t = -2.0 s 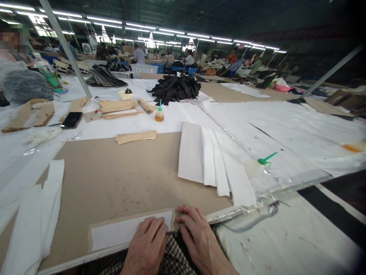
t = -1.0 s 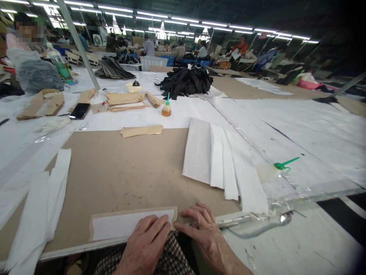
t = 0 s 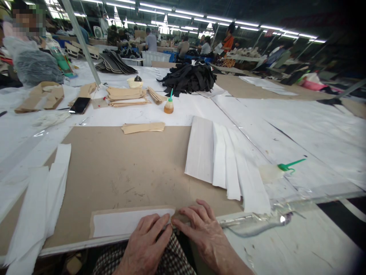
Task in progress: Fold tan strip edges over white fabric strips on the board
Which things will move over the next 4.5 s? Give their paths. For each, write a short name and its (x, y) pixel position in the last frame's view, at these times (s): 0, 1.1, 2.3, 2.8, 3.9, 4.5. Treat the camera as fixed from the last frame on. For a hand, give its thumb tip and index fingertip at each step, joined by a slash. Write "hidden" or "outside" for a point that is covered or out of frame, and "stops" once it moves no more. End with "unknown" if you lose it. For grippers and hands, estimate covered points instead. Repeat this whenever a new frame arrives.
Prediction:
left hand: (163, 236)/(173, 226) (163, 238)/(172, 230) (161, 227)/(169, 219) (162, 222)/(172, 214) (164, 221)/(171, 218) (164, 221)/(171, 217)
right hand: (185, 229)/(174, 221) (181, 235)/(172, 227) (188, 228)/(174, 213) (186, 218)/(179, 212) (174, 210)/(176, 213) (178, 210)/(174, 205)

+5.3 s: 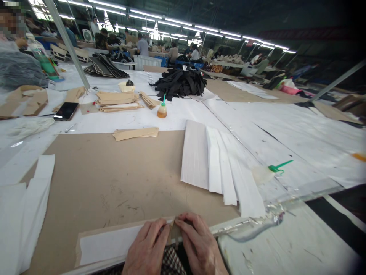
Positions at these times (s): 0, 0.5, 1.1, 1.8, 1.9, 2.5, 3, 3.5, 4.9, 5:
left hand: (162, 241)/(170, 224) (161, 240)/(170, 225) (161, 239)/(170, 224) (161, 239)/(168, 228) (161, 239)/(168, 228) (162, 240)/(168, 229) (161, 240)/(167, 229) (161, 241)/(167, 229) (157, 239)/(165, 237) (157, 239)/(165, 238)
right hand: (189, 233)/(176, 223) (186, 229)/(171, 219) (178, 230)/(171, 224) (188, 234)/(172, 229) (188, 234)/(172, 227) (179, 237)/(169, 227) (184, 233)/(171, 225) (186, 240)/(171, 227) (182, 249)/(169, 231) (182, 250)/(169, 232)

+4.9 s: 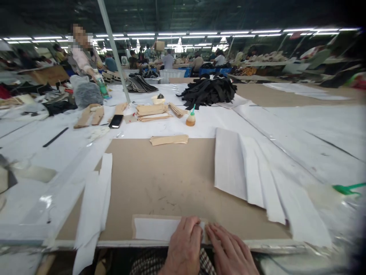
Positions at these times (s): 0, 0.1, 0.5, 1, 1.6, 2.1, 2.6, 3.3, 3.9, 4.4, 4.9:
left hand: (194, 234)/(201, 235) (194, 235)/(201, 236) (194, 235)/(201, 233) (192, 238)/(202, 232) (129, 214)/(132, 214) (127, 216)/(134, 212) (125, 229)/(129, 220) (124, 239)/(132, 230) (121, 241)/(135, 231) (120, 242)/(133, 235) (122, 250)/(133, 240)
right hand: (219, 249)/(205, 229) (219, 251)/(205, 231) (217, 249)/(204, 231) (222, 253)/(205, 231) (155, 249)/(143, 241) (147, 245)/(136, 235) (151, 240)/(134, 235) (149, 238)/(134, 237) (152, 241)/(136, 234) (151, 248)/(133, 233) (151, 250)/(135, 233)

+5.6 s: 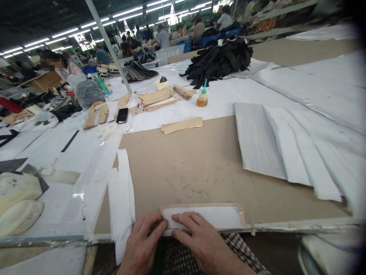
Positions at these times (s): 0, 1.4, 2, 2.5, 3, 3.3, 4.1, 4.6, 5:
left hand: (155, 233)/(167, 223) (157, 233)/(166, 219) (160, 214)/(161, 211) (160, 220)/(165, 210) (160, 218)/(164, 214) (160, 221)/(165, 212) (161, 223)/(161, 200) (165, 223)/(165, 211) (160, 212)/(164, 214)
right hand: (189, 238)/(174, 234) (181, 237)/(168, 220) (170, 229)/(168, 215) (170, 225)/(168, 214) (171, 233)/(169, 215) (171, 234)/(168, 215) (178, 221)/(172, 208) (179, 214)/(173, 212) (177, 210)/(173, 212)

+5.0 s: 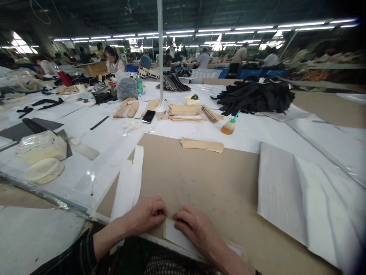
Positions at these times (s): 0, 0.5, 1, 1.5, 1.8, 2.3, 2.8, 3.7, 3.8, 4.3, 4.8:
tan strip with white fabric lining: (200, 242) (201, 243) (189, 242) (201, 249) (205, 250) (213, 254) (201, 248) (178, 240) (178, 240) (178, 239) (177, 237)
left hand: (162, 218)/(165, 221) (159, 229)/(166, 225) (170, 229)/(172, 230) (173, 241)/(191, 229) (176, 239)/(186, 232) (202, 256)/(209, 240) (171, 239)/(182, 232) (185, 239)/(199, 238) (187, 240)/(200, 241) (199, 242)/(209, 242) (205, 241)/(212, 245)
right hand: (178, 223)/(173, 224) (180, 236)/(172, 224) (204, 248)/(195, 235) (221, 258)/(211, 243) (228, 257)/(218, 246) (228, 260)/(218, 247) (225, 256)/(220, 249) (218, 251)/(211, 241) (222, 249)/(214, 238) (227, 260)/(223, 251) (226, 257)/(224, 253)

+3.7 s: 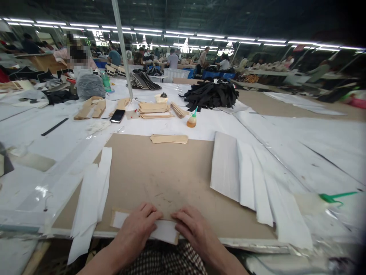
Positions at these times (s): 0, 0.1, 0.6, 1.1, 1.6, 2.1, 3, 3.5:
left hand: (151, 223)/(163, 219) (152, 224)/(164, 221) (163, 223)/(172, 220) (169, 221)/(175, 222) (169, 221)/(173, 225) (173, 233)/(175, 225) (147, 228)/(151, 224) (158, 242)/(162, 222)
right hand: (179, 225)/(173, 219) (181, 222)/(175, 215) (185, 230)/(183, 223) (185, 228)/(183, 225) (186, 224)/(182, 228) (182, 234)/(179, 230) (187, 240)/(178, 230) (194, 248)/(180, 226)

